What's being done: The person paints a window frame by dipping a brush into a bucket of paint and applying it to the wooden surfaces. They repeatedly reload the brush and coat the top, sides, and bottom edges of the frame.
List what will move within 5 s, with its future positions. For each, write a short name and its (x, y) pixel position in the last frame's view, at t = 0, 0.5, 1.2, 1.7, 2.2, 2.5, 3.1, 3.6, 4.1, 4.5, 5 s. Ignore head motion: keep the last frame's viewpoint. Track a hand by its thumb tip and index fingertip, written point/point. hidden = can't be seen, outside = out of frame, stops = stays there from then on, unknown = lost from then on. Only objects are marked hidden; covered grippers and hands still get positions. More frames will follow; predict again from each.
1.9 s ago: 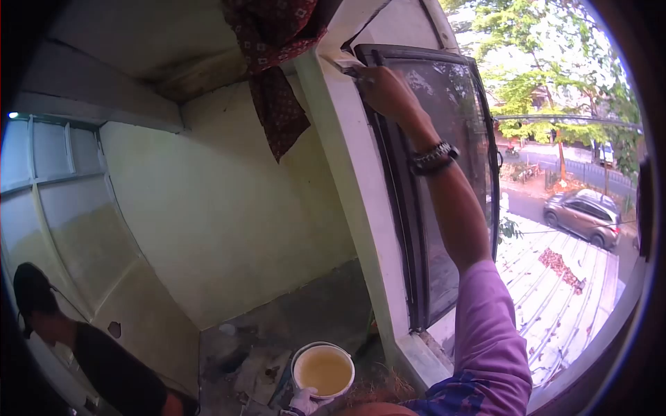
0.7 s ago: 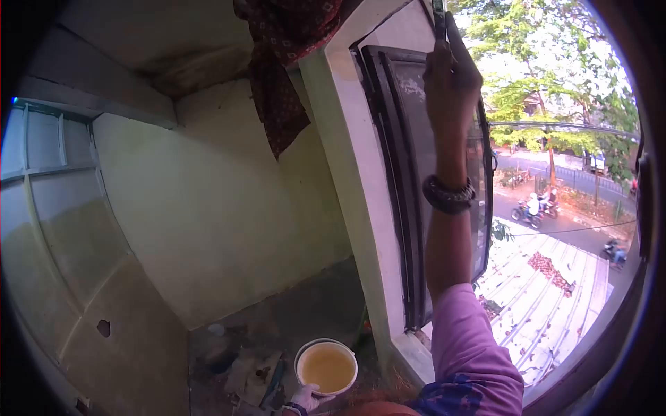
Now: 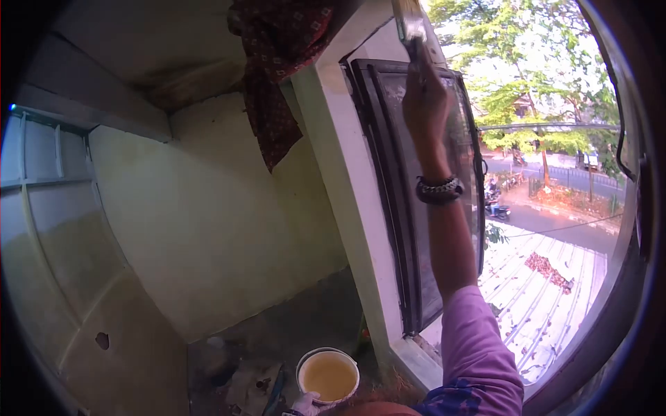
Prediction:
white paint bucket: (328, 378) (324, 379) (311, 383) (306, 384) (303, 370) (303, 372) (305, 370) (296, 379) (288, 376) (294, 377) (308, 374)
paintbrush: (413, 31) (362, 66) outside outside (303, 346) (304, 371) (301, 368) (334, 268) (330, 78) (383, 27) outside
dark red patterned curtain: (277, 57) (277, 57) (253, 52) (234, 57) hidden hidden hidden (233, 131) stops
left hand: (316, 392)/(321, 389) (315, 398)/(316, 393) (304, 400)/(306, 395) (298, 399)/(308, 398) (293, 384)/(296, 374) (293, 386)/(294, 380) (293, 385)/(295, 378) (288, 398)/(289, 387) (281, 393)/(282, 385) (288, 395)/(290, 387) (302, 388)/(302, 380)
right hand: (410, 66)/(414, 45) (339, 104)/(347, 84) outside outside (323, 350)/(314, 339) (313, 369)/(314, 367) (307, 370)/(310, 368) (349, 293)/(347, 276) (347, 96)/(345, 79) (385, 66)/(395, 46) (448, 36)/(452, 7)

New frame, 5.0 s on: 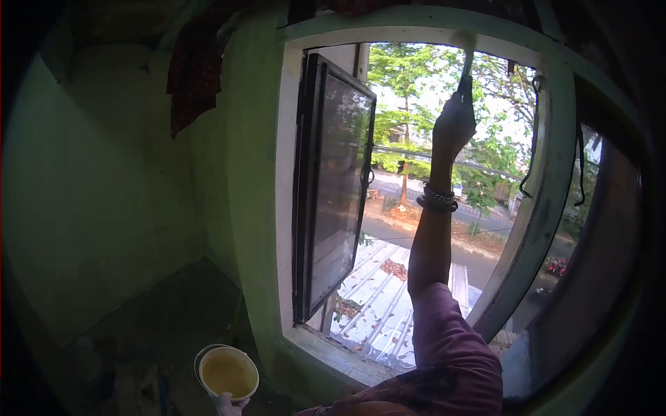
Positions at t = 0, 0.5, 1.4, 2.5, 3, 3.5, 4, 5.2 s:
white paint bucket: (229, 374) (231, 375) (216, 390) (219, 394) (231, 395) (230, 377) (238, 388) (229, 390)
paintbrush: (467, 68) (407, 65) (307, 72) (301, 88) (326, 71) (260, 326) (232, 380) (302, 173)
left hand: (231, 392)/(222, 383) (233, 396)/(222, 385) (219, 412)/(215, 403) (222, 414)/(219, 407) (230, 415)/(229, 407) (229, 397)/(227, 390) (236, 406)/(230, 397) (230, 411)/(226, 402)
right hand: (458, 94)/(469, 80) (404, 92)/(408, 76) (320, 94)/(319, 83) (309, 96)/(303, 91) (331, 71)/(328, 67) (285, 327)/(277, 319) (243, 381)/(242, 380) (315, 198)/(312, 183)

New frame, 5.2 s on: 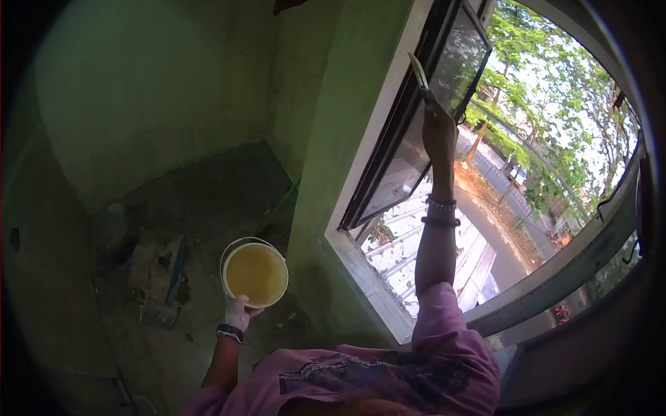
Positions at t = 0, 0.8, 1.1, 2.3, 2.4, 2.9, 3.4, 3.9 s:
white paint bucket: (255, 275) (251, 281) (254, 277) (259, 275) (260, 277) (262, 284) (280, 278) (291, 279)
paintbrush: (421, 81) (411, 63) (430, 35) (413, 54) (385, 102) (383, 124) (302, 277) (292, 269)
left hand: (247, 298)/(246, 287) (245, 304)/(243, 293) (246, 300)/(244, 290) (250, 297)/(252, 290) (251, 298)/(254, 292) (252, 303)/(255, 298) (269, 295)/(268, 285) (280, 298)/(277, 287)
right hand: (426, 110)/(427, 96) (419, 80)/(416, 73) (447, 54)/(440, 47) (417, 64)/(415, 55) (395, 120)/(392, 109) (387, 146)/(388, 135) (325, 285)/(315, 274) (298, 274)/(299, 277)

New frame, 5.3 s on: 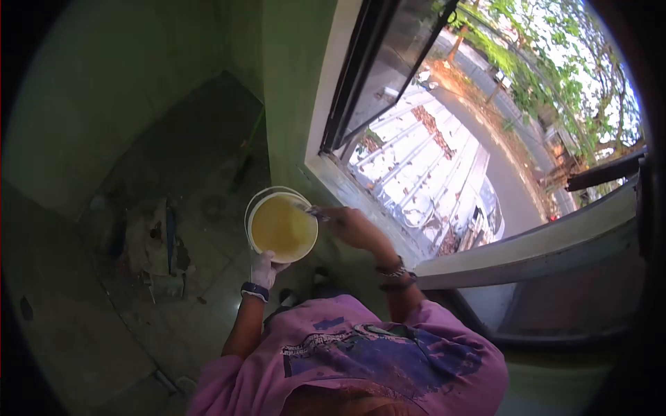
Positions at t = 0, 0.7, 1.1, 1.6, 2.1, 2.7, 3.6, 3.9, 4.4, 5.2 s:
white paint bucket: (283, 226) (263, 241) (259, 246) (280, 258) (257, 293) (239, 270) (241, 289) (234, 281) (241, 246) (254, 200)
paintbrush: (313, 211) (338, 133) (365, 37) (409, 33) (302, 214) (244, 269) (229, 299) (241, 276) (347, 93) (351, 14)
left hand: (273, 252)/(270, 238) (255, 267)/(254, 255) (256, 274)/(253, 260) (277, 285)/(275, 271) (263, 318)/(262, 302) (251, 294)/(245, 287) (249, 319)/(243, 308) (245, 311)/(236, 296) (245, 275)/(236, 264) (257, 224)/(253, 221)
right hand: (330, 224)/(319, 211) (357, 141)/(348, 134) (379, 71)/(376, 57) (408, 37)/(407, 26) (318, 224)/(304, 213) (259, 256)/(254, 256) (237, 296)/(240, 293) (264, 268)/(248, 264) (358, 113)/(357, 100) (359, 41)/(357, 29)

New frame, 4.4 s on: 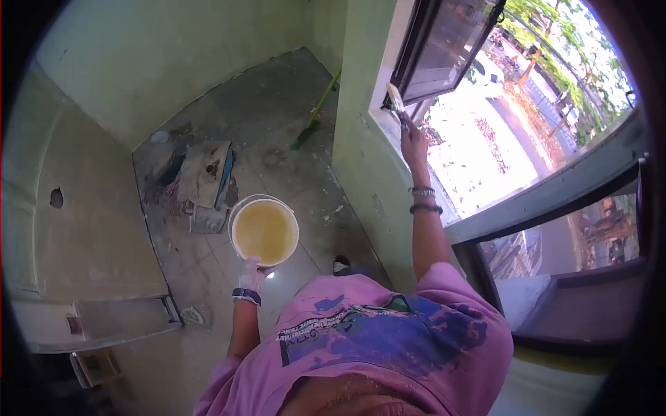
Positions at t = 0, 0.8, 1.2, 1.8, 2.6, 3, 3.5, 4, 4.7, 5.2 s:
white paint bucket: (264, 231) (289, 191) (297, 187) (307, 175) (307, 202) (291, 211) (273, 205) (296, 184) (300, 178) (328, 168)
paintbrush: (398, 106) (412, 24) (397, 67) (385, 93) (296, 139) (286, 150) (232, 104) (284, 192) (303, 161) (299, 149)
left hand: (259, 258)/(256, 245) (284, 215)/(283, 210) (291, 210)/(289, 202) (299, 196)/(299, 190) (285, 199)/(294, 176) (279, 172)/(288, 169) (245, 110)/(255, 111) (271, 209)/(279, 195) (303, 174)/(301, 173) (281, 169)/(293, 151)
right hand: (405, 129)/(407, 115) (418, 54)/(417, 40) (408, 74)/(405, 73) (395, 106)/(394, 96) (309, 177)/(309, 161) (297, 190)/(296, 175) (282, 185)/(284, 169) (308, 165)/(322, 157) (314, 156)/(327, 151) (351, 160)/(362, 161)

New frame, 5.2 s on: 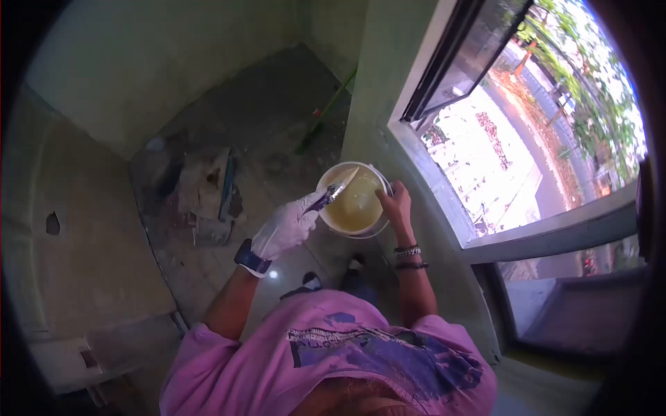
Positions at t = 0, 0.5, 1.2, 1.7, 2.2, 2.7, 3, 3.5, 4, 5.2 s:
white paint bucket: (354, 199) (384, 207) (397, 205) (405, 198) (403, 204) (408, 221) (411, 228) (396, 222) (390, 220) (406, 209)
paintbrush: (332, 193) (452, 48) hidden outside outside (465, 40) (416, 80) (401, 118) (403, 125) (401, 208)
left hand: (313, 218)/(324, 194) (451, 60)/(451, 61) unknown
right hand: (379, 191)/(390, 191) (410, 200)/(419, 201) (418, 193)/(424, 188) (428, 188)/(434, 186) (424, 190)/(431, 188) (420, 197)/(426, 194) (420, 201)/(427, 200) (416, 208)/(424, 210) (415, 208)/(424, 212) (427, 203)/(433, 201)

